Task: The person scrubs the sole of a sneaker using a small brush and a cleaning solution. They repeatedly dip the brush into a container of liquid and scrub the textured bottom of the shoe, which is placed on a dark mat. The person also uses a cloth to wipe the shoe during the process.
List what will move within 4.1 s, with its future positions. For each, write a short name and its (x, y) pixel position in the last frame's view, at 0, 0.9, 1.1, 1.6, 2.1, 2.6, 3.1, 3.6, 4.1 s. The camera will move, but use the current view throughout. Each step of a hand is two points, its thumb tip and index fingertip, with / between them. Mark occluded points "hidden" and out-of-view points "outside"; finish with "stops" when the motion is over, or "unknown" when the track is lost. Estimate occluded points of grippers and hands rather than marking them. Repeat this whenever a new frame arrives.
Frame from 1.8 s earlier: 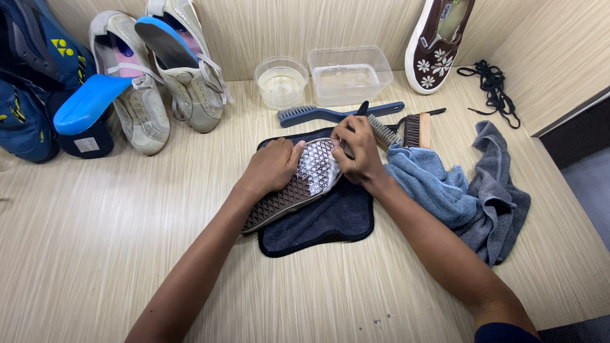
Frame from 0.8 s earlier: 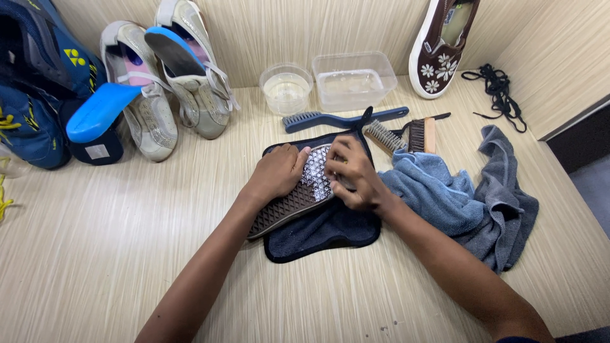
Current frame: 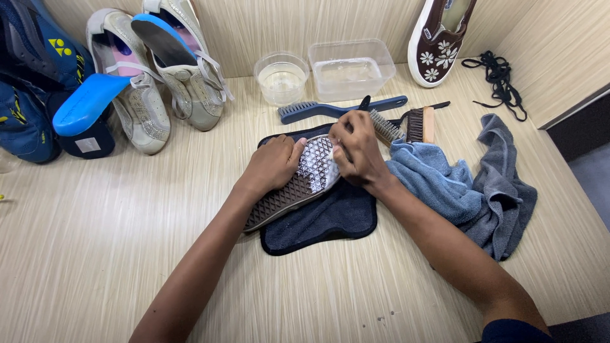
small dark block brush with white bristles: (341, 148) (341, 157) (345, 147) (343, 166) (333, 166) (338, 144) (334, 151) (331, 166) (323, 178)
right hand: (333, 147)/(339, 143) (329, 156)/(334, 155) (336, 146)/(338, 147) (327, 172)/(333, 170) (323, 173)/(330, 170) (331, 142)/(335, 142) (326, 151)/(330, 149) (321, 167)/(326, 163) (314, 189)/(320, 182)

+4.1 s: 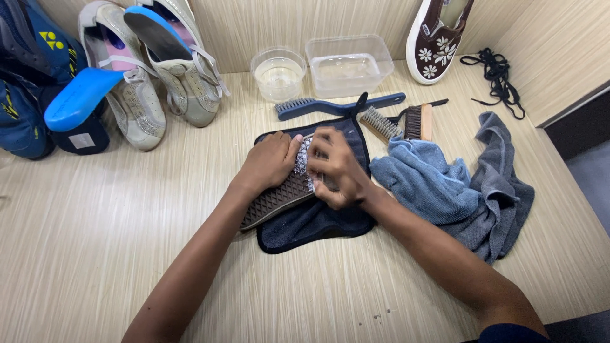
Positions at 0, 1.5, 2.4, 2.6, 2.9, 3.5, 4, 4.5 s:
small dark block brush with white bristles: (321, 175) (328, 167) (322, 168) (324, 158) (324, 158) (325, 154) (340, 139) (338, 50)
right hand: (312, 186)/(318, 179) (316, 176)/(322, 171) (309, 180)/(315, 166) (311, 167)/(317, 152) (311, 169)/(315, 148) (305, 169)/(315, 141) (324, 168)/(333, 134) (321, 51)/(346, 51)

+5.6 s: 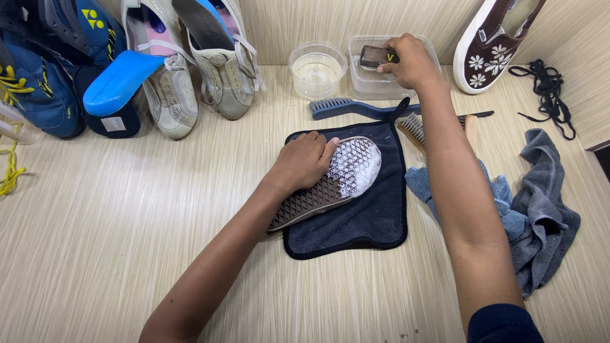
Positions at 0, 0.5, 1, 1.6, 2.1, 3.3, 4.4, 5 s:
small dark block brush with white bristles: (376, 57) (376, 52) (384, 37) (343, 161) (359, 153) (352, 157) (336, 179) (344, 180)
left hand: (337, 141)/(324, 156) (337, 141)/(324, 157) (337, 140)/(325, 156) (334, 139)/(323, 155) (325, 135)/(319, 157) (322, 128)/(316, 148) stops
right hand: (379, 71)/(382, 48) (380, 62)/(383, 40) (383, 47)/(389, 25) (328, 172)/(344, 147) (345, 152)/(358, 145) (342, 164)/(349, 150) (319, 201)/(325, 186) (330, 206)/(333, 193)

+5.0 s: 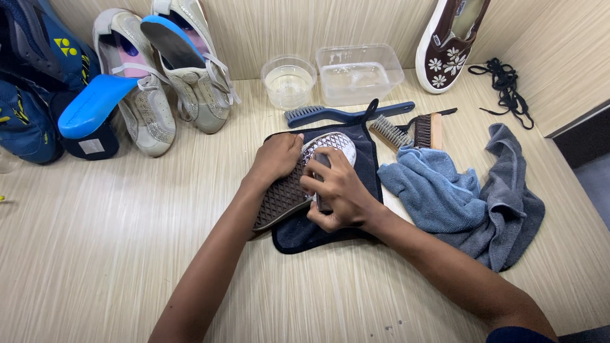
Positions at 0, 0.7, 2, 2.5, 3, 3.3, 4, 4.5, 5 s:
small dark block brush with white bristles: (321, 183) (357, 126) (323, 148) (331, 167) (334, 153) (336, 145) (329, 161) (344, 148) (331, 179)
right hand: (310, 209)/(312, 195) (361, 122)/(347, 119) (311, 150)/(317, 141) (322, 169)/(323, 150) unknown

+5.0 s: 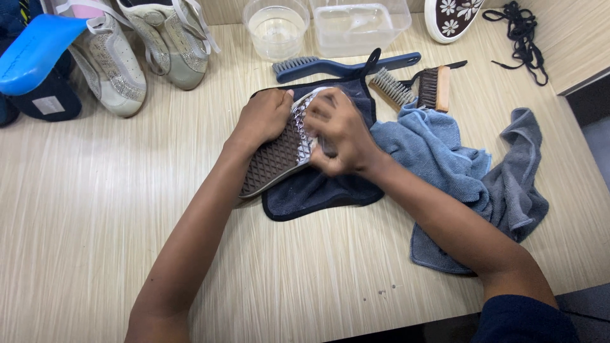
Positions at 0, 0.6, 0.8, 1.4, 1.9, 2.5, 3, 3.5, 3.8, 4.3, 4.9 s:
small dark block brush with white bristles: (324, 139) (336, 122) (343, 97) (348, 90) (343, 87) (344, 83) (338, 92) (323, 125) (330, 117) (331, 114) (336, 142)
grey microfiber cloth: (510, 198) (510, 198) (510, 198) (510, 198) (507, 196) (503, 202) (492, 205) stops
left hand: (291, 91)/(279, 118) (292, 91)/(280, 117) (292, 90)/(281, 116) (412, 277)/(440, 244) (421, 272)/(446, 247) (392, 196)/(393, 195) (321, 103)/(320, 90) (300, 96)/(293, 112) (303, 96)/(283, 114) (299, 93)/(294, 110) (300, 93)/(288, 117)
right hand: (313, 146)/(314, 132) (325, 126)/(326, 117) (334, 98)/(336, 95) (336, 88)/(336, 90) (331, 87)/(333, 90) (329, 84)/(337, 88) (327, 94)/(333, 92) (311, 133)/(314, 120) (319, 116)/(320, 108) (320, 117)/(323, 104) (327, 139)/(331, 126)

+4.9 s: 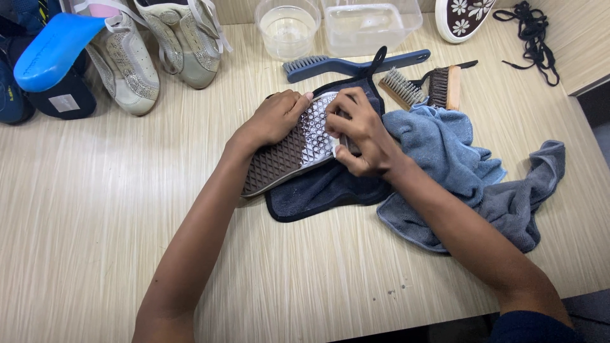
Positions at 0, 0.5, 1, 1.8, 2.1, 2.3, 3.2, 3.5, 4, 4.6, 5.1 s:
small dark block brush with white bristles: (347, 141) (355, 107) (365, 92) (344, 88) (343, 81) (318, 113) (348, 72) (364, 84) outside (354, 5) outside
left hand: (311, 92)/(299, 116) (311, 93)/(297, 116) (311, 93)/(299, 116) (305, 89)/(294, 113) (304, 91)/(298, 112) (300, 95)/(301, 109) (295, 73)/(304, 96) (297, 81)/(306, 103) stops
right hand: (338, 137)/(342, 125) (345, 116)/(347, 105) (351, 105)/(354, 96) (327, 94)/(331, 82) (321, 94)/(329, 75) (307, 122)/(314, 103) (341, 87)/(345, 60) (375, 91)/(343, 75) (373, 2)/outside (357, 25)/outside outside

